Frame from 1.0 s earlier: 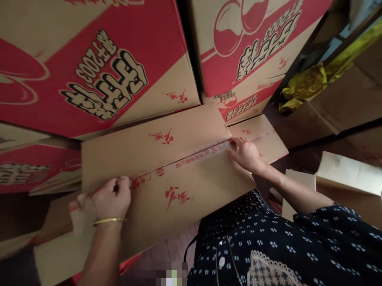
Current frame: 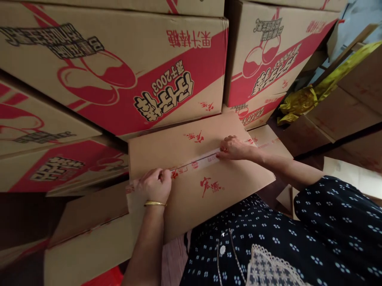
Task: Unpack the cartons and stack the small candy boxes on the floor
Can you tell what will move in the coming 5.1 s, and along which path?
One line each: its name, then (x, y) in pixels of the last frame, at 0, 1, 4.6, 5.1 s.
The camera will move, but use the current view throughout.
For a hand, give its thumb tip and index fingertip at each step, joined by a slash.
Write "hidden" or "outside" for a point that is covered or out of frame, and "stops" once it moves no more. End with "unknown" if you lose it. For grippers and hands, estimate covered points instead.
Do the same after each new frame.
brown cardboard carton of candy boxes: (194, 167) (190, 167) (204, 204) (206, 177)
left hand: (162, 171)/(164, 178) (212, 148)/(214, 156) (224, 257)/(220, 249) unknown
right hand: (218, 154)/(224, 150) (217, 151)/(222, 150) (250, 167)/(230, 161) (247, 169)/(230, 163)

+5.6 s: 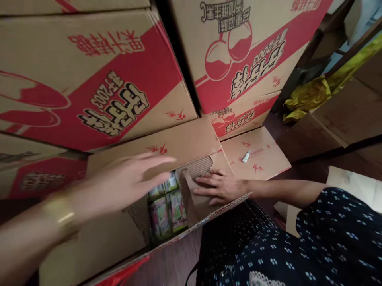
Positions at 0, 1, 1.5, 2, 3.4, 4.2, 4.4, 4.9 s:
brown cardboard carton of candy boxes: (155, 203) (165, 184) (161, 186) (155, 192) (159, 199) (161, 194) (161, 193) (161, 185)
left hand: (170, 175)/(176, 163) (222, 141)/(214, 145) (212, 139)/(213, 142) (198, 178)/(206, 168) (172, 161)/(184, 152) (187, 157)/(197, 150) stops
right hand: (210, 205)/(196, 193) (218, 172)/(223, 156) (215, 150)/(216, 151) unknown

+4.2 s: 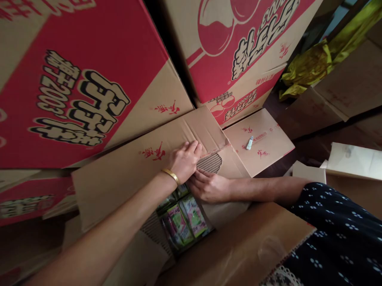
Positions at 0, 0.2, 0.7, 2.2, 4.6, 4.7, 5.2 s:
brown cardboard carton of candy boxes: (173, 203) (173, 201) (172, 194) (173, 190) (169, 206) (167, 204) (162, 212)
left hand: (193, 157)/(202, 147) (191, 157)/(200, 148) (190, 157)/(201, 148) (198, 153)/(201, 141) (86, 226)/(90, 231) (79, 223)/(74, 235) (67, 222)/(59, 238)
right hand: (193, 190)/(187, 183) (192, 192)/(185, 181) (191, 192)/(185, 182) (209, 154)/(205, 141) (147, 203)/(126, 197) (135, 214)/(111, 204) (109, 213)/(90, 205)

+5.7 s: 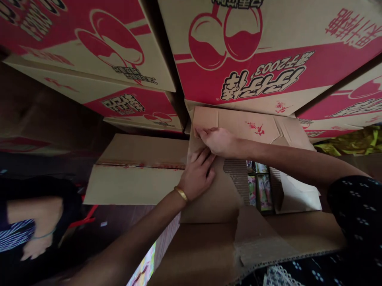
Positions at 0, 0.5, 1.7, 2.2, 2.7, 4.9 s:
brown cardboard carton of candy boxes: (251, 175) (249, 174) (251, 171) (247, 163) (252, 159) (236, 172)
left hand: (210, 165)/(217, 154) (220, 163)/(223, 151) (223, 162)/(223, 153) (222, 167)/(224, 154) (234, 170)/(242, 160) (170, 160)/(166, 183)

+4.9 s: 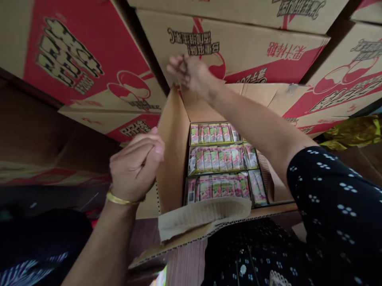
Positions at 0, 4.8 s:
brown cardboard carton of candy boxes: (221, 163) (254, 150)
right hand: (193, 55)/(180, 62) (295, 176)/(280, 177)

